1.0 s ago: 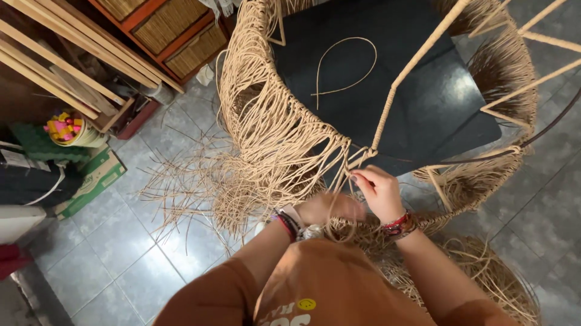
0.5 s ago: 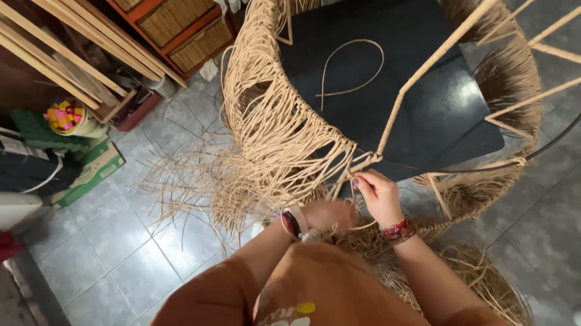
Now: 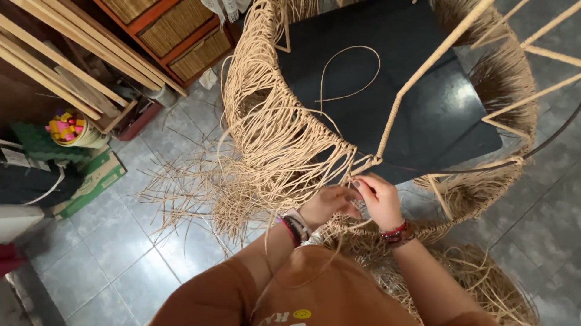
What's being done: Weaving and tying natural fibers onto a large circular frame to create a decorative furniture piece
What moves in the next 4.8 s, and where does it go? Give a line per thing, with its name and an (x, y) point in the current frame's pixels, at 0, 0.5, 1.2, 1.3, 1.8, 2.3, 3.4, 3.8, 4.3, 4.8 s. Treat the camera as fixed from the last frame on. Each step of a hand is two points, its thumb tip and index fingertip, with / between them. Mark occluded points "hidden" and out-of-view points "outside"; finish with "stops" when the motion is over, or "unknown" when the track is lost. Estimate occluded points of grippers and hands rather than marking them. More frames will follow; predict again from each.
long tan fiber strand: (349, 186) (345, 193) (349, 187) (348, 185) (350, 183) (350, 181) (341, 181) (356, 167) (356, 154) (336, 193)
left hand: (365, 225)/(358, 222) (340, 237)/(337, 237) (346, 212)/(352, 220) (342, 236)/(341, 243) (348, 210)/(348, 223) (355, 210)/(356, 215) (344, 190)/(344, 184) (357, 146)/(355, 151) (355, 106)/(357, 109) (338, 188)/(342, 200)
right hand: (356, 181)/(351, 181) (358, 182)/(353, 180) (358, 185)/(353, 182) (358, 185)/(353, 181) (357, 186)/(353, 182) (356, 186)/(352, 181) (349, 183)/(341, 181) (367, 184)/(360, 177) (362, 197)/(353, 197) (330, 214)/(330, 224)

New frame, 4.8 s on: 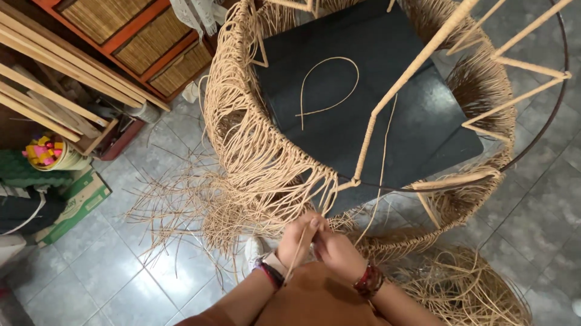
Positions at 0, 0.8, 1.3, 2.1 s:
long tan fiber strand: (318, 219) (250, 219) (264, 231) (328, 230)
left hand: (317, 217)/(323, 229) (197, 200)/(191, 202) (224, 223)/(221, 227) (326, 243)/(341, 225)
right hand: (313, 239)/(315, 249) (310, 215)/(304, 221) (300, 237)/(303, 219) (326, 229)/(331, 216)

